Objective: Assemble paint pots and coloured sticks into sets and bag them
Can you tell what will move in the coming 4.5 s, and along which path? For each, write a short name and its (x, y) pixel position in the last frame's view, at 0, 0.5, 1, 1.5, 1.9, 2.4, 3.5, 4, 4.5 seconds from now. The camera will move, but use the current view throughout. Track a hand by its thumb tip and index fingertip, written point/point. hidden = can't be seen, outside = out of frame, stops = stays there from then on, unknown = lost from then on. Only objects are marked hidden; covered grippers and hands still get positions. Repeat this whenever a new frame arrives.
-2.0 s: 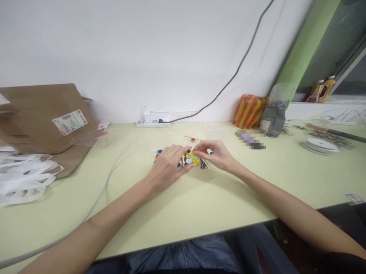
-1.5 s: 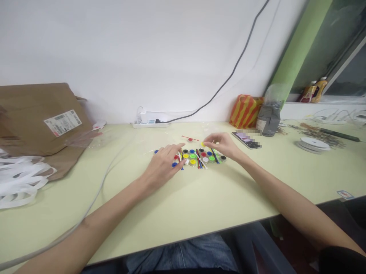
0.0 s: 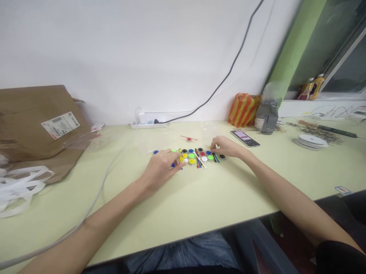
yellow round pot: (184, 156) (184, 156) (185, 156) (185, 156) (192, 166) (185, 160) (186, 162) (177, 154) (173, 154)
yellow arrow stick: (213, 153) (212, 151) (211, 149) (212, 147) (190, 145) (210, 154) (207, 151) (192, 131) (169, 156)
left hand: (185, 162)/(182, 163) (185, 162)/(182, 161) (185, 163)/(183, 160) (185, 163)/(185, 160) (199, 172)/(202, 169) (192, 163)/(194, 163) (193, 166)/(193, 164) (182, 158)/(182, 158) (181, 158)/(182, 155)
right hand: (213, 152)/(211, 153) (213, 147)/(212, 149) (213, 143)/(212, 145) (211, 140)/(209, 141) (193, 148)/(191, 151) (206, 150)/(208, 153) (204, 148)/(204, 150) (185, 133)/(185, 138) (170, 159)/(177, 164)

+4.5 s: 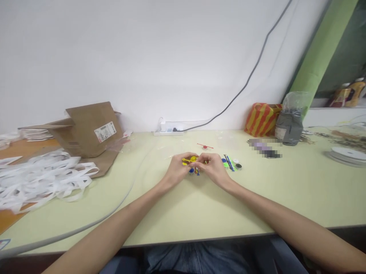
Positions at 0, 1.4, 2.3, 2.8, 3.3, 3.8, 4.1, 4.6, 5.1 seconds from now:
yellow round pot: (193, 159) (196, 158) (195, 159) (205, 146) (204, 149) stops
yellow arrow stick: (190, 161) (194, 160) (195, 159) (205, 144) (204, 148) stops
blue round pot: (225, 159) (225, 159) (225, 159) (225, 159) (225, 159) (225, 159) (225, 159) (225, 159) (218, 148)
left hand: (201, 163)/(201, 160) (198, 161)/(199, 156) (198, 161)/(200, 149) (183, 153)/(189, 148) (185, 159)/(192, 157) (184, 158)/(189, 162) (185, 159)/(190, 163) (185, 160)/(190, 163) (192, 158)/(196, 150)
right hand: (192, 163)/(197, 168) (199, 157)/(199, 161) (201, 159)/(196, 160) (207, 144)/(208, 145) (207, 148)/(207, 147) (221, 147)/(217, 148) (228, 154)/(227, 156) (225, 157)/(225, 159) (218, 148)/(218, 149)

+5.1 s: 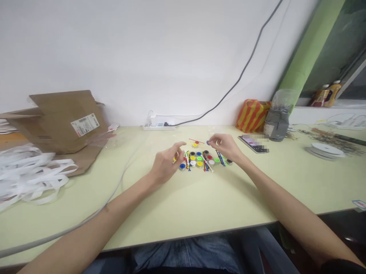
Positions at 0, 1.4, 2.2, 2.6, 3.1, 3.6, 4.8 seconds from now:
blue round pot: (209, 142) hidden (189, 154) stops
blue arrow stick: (221, 158) (221, 157) (192, 151) (191, 153) (189, 153) stops
left hand: (182, 153)/(186, 146) (188, 158)/(185, 156) (193, 160)/(191, 160) (194, 160)/(192, 164) (194, 160)/(191, 167) (193, 159)/(190, 168) (189, 161)/(183, 165)
right hand: (209, 143)/(209, 144) (222, 157)/(222, 158) (191, 155)/(193, 153) (192, 155)/(191, 154) (193, 155)/(192, 155) (196, 155)/(189, 154) (195, 163)/(184, 155)

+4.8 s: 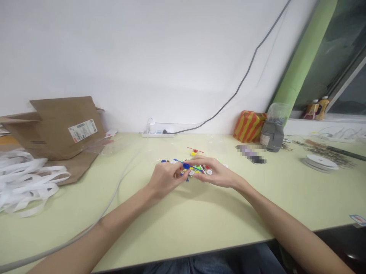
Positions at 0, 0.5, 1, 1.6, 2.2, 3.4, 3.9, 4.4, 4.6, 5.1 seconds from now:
blue round pot: (186, 166) (196, 148) (190, 155) stops
blue arrow stick: (187, 165) (196, 146) (190, 153) stops
green round pot: (214, 170) (214, 170) (214, 170) (214, 170) (216, 170) (188, 166) (189, 165) (191, 167) (193, 169) (193, 170)
green arrow stick: (224, 168) (224, 168) (224, 168) (224, 168) (224, 168) (224, 168) (225, 165) (206, 162) (195, 164) (193, 166)
left hand: (188, 171)/(182, 175) (186, 166)/(181, 161) (174, 163)/(178, 154) (175, 164)/(180, 155) (188, 170)/(191, 163) (190, 172)/(189, 171) (190, 171)/(189, 168) (192, 172)/(190, 173) (194, 174)/(195, 172) (197, 175)/(199, 173)
right hand: (194, 175)/(183, 166) (197, 150)/(196, 149) (190, 156)/(190, 155) (212, 162)/(212, 161) (216, 172)/(214, 170) (222, 167)/(222, 167) (221, 161)/(221, 162) (203, 155)/(203, 159) (197, 161)/(197, 164) (194, 165)/(196, 170)

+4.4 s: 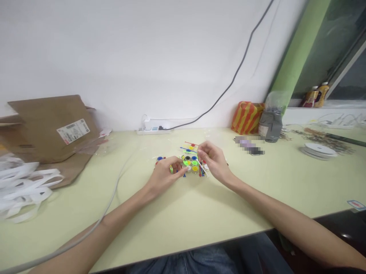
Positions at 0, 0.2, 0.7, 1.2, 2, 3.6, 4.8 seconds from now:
green round pot: (187, 163) (189, 164) (189, 166) (185, 164) (182, 164) (195, 143) (195, 143)
green arrow stick: (197, 158) (187, 161) (185, 162) (181, 167) (182, 164) (195, 141) (195, 141)
left hand: (188, 168)/(186, 169) (190, 170)/(191, 167) (192, 171)/(195, 168) (191, 169)/(193, 163) (186, 164)/(184, 151) (177, 162)/(185, 151) unknown
right hand: (198, 150)/(199, 154) (192, 157)/(192, 159) (189, 161)/(192, 165) (189, 165)/(190, 163) (188, 165)/(188, 164) (243, 132)/(240, 130) (254, 141)/(248, 140)

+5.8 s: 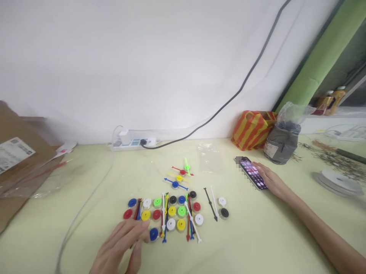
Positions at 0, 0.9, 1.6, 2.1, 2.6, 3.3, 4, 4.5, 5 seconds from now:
white round pot: (222, 201) (222, 201) (223, 200) (225, 202) (163, 229) (157, 216) (163, 228) (163, 243) (161, 246)
white arrow stick: (215, 201) (215, 201) (215, 201) (215, 201) (216, 201) (218, 200) (164, 250) (164, 246) (162, 250)
left hand: (137, 246)/(150, 226) (137, 222)/(142, 227) (128, 218)/(122, 230) (139, 233)/(136, 245) (165, 241)/(170, 227) (153, 221)/(163, 211) (167, 238)/(163, 232) (171, 250)/(166, 243) (171, 263)/(172, 242)
right hand: (257, 169)/(250, 164) (265, 173)/(261, 166) (222, 199)/(223, 196) (220, 206)/(221, 202) (183, 223)/(182, 216) (217, 191)/(217, 193) (158, 250)/(165, 238) (162, 247)/(160, 244) (170, 244)/(158, 245)

